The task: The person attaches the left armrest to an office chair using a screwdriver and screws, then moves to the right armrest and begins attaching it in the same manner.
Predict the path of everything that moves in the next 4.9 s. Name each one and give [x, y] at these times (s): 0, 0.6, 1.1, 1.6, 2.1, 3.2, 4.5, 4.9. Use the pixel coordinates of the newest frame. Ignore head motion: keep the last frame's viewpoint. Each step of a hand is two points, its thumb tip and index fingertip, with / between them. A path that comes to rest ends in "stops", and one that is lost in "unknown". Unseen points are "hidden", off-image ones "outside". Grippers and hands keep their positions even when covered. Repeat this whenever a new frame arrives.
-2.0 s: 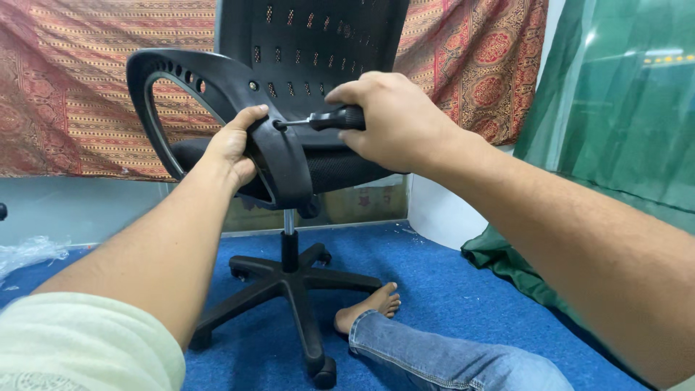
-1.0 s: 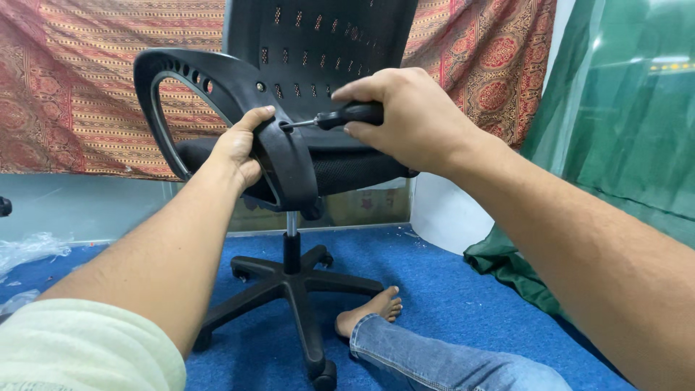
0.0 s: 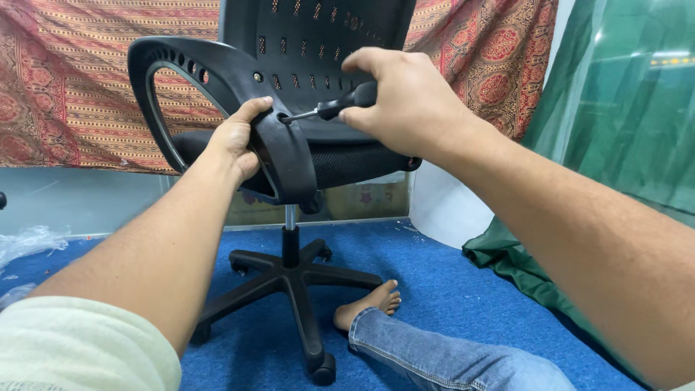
black-handled screwdriver: [337, 106] [340, 118] [339, 111] [343, 115] [343, 110] [346, 117] [343, 112] [343, 109]
right hand: [348, 112]/[353, 68] [359, 83]/[365, 117] [347, 121]/[359, 70] [368, 80]/[363, 104] [348, 112]/[355, 104] [371, 85]/[368, 86] [354, 116]/[351, 101] [360, 74]/[371, 61]

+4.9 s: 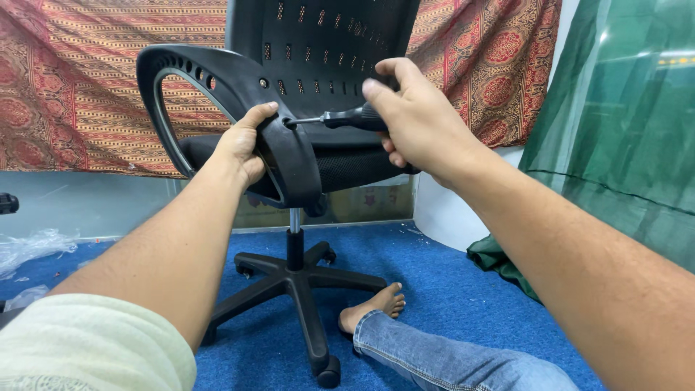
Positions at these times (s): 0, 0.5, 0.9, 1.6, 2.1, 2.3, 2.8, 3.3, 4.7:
black-handled screwdriver: [347, 118] [346, 123] [342, 117] [341, 114] [339, 112] [339, 114] [336, 109] [339, 123] [341, 114]
right hand: [365, 85]/[376, 71] [361, 110]/[365, 124] [362, 84]/[377, 95] [362, 67]/[376, 97] [342, 105]/[365, 74] [357, 68]/[366, 97] [348, 103]/[360, 91] [353, 121]/[363, 93] [357, 109]/[369, 115]

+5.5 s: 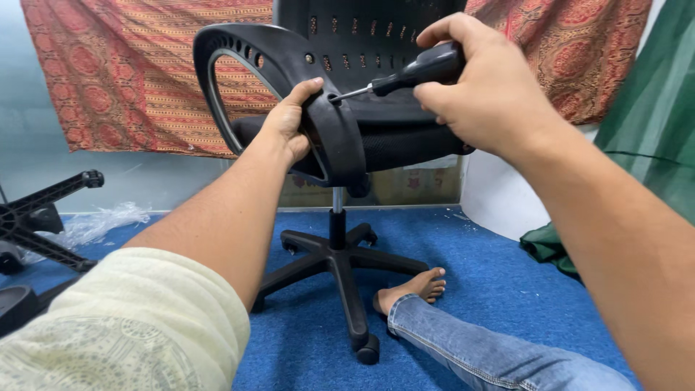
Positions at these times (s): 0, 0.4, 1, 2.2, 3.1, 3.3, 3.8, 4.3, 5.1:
black-handled screwdriver: [397, 80] [398, 83] [393, 79] [395, 88] [392, 85] [394, 80] [398, 85] [398, 94] [469, 121]
left hand: [319, 80]/[327, 92] [318, 77]/[327, 89] [319, 76]/[328, 88] [318, 80]/[327, 91] [316, 83]/[326, 96] [318, 84]/[328, 95] [319, 81]/[328, 93] [319, 78]/[328, 90] [301, 78]/[310, 85]
right hand: [416, 85]/[424, 35] [416, 63]/[431, 44] [413, 57]/[425, 45] [409, 57]/[422, 56] [410, 74]/[429, 32] [407, 78]/[417, 45] [415, 81]/[430, 53] [415, 62]/[423, 59] [490, 110]/[505, 103]

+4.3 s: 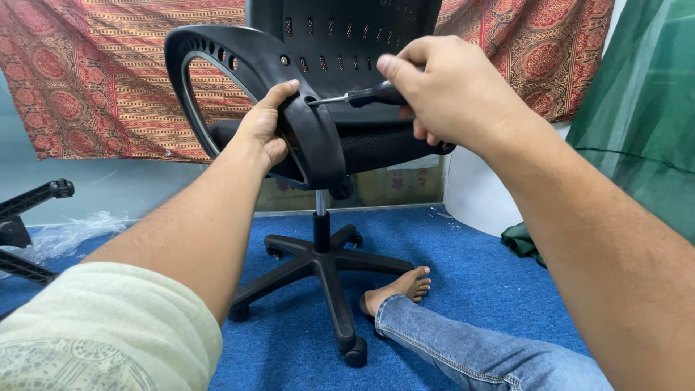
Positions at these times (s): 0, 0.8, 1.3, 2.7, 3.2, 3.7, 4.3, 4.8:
black-handled screwdriver: [369, 97] [438, 122] [493, 181] [514, 146] [510, 133] [520, 76] outside [527, 27]
black office chair: [329, 133] [328, 132] [309, 125] [307, 119] [340, 114] [301, 91] outside [275, 43]
left hand: [294, 82]/[304, 93] [276, 81]/[286, 88] [185, 75]/[210, 82] [346, 154]/[317, 106] [373, 147]/[344, 98] [406, 68]/[387, 42] outside outside
right hand: [384, 66]/[393, 62] [457, 111]/[472, 104] [518, 104]/[521, 128] [569, 73]/[553, 104] [570, 67]/[551, 97] [604, 35]/[558, 75] outside [587, 37]/[551, 64]

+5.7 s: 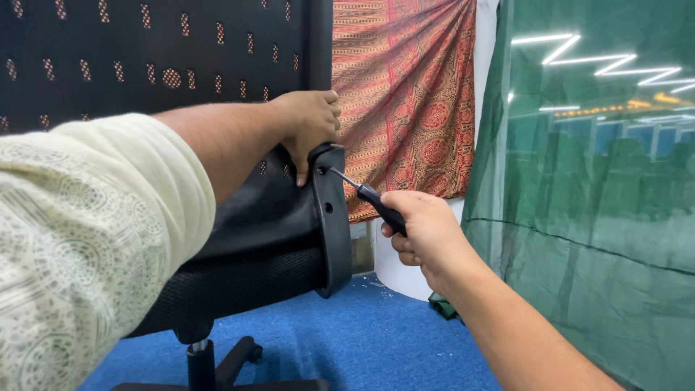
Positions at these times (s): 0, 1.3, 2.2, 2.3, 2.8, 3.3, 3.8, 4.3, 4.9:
black-handled screwdriver: [371, 198] [370, 184] [362, 187] [359, 187] [354, 181] [348, 164] [350, 168] [341, 163] [350, 164]
black office chair: [212, 223] [231, 232] [234, 233] [233, 233] [231, 235] [220, 239] [252, 238] [234, 243] [245, 240]
right hand: [387, 197]/[384, 209] [384, 171]/[387, 188] [372, 177]/[385, 199] [372, 178]/[387, 200] [361, 174]/[377, 193] [365, 172]/[365, 157] [363, 159]/[367, 158] [350, 162]/[365, 149] [361, 151]/[373, 146]

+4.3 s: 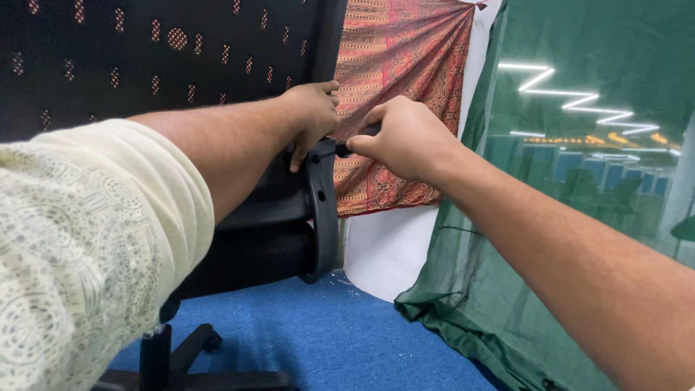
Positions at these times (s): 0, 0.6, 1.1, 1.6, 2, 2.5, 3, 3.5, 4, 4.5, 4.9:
black-handled screwdriver: [343, 150] [352, 152] [351, 153] [349, 155] [361, 153] [353, 147] [358, 150] [357, 149] [347, 144] [352, 143] [354, 138]
black office chair: [223, 223] [233, 221] [221, 221] [245, 218] [244, 224] [266, 223] [271, 217] [261, 223] [253, 221] stops
right hand: [353, 150]/[367, 139] [365, 139]/[376, 137] [363, 155]/[377, 156] [365, 150]/[378, 120] [377, 123]/[395, 148] [358, 141]/[381, 135] [369, 144]/[391, 128] [365, 133]/[387, 132] [356, 110]/[380, 87] [361, 119]/[383, 131] [369, 138]/[372, 98]

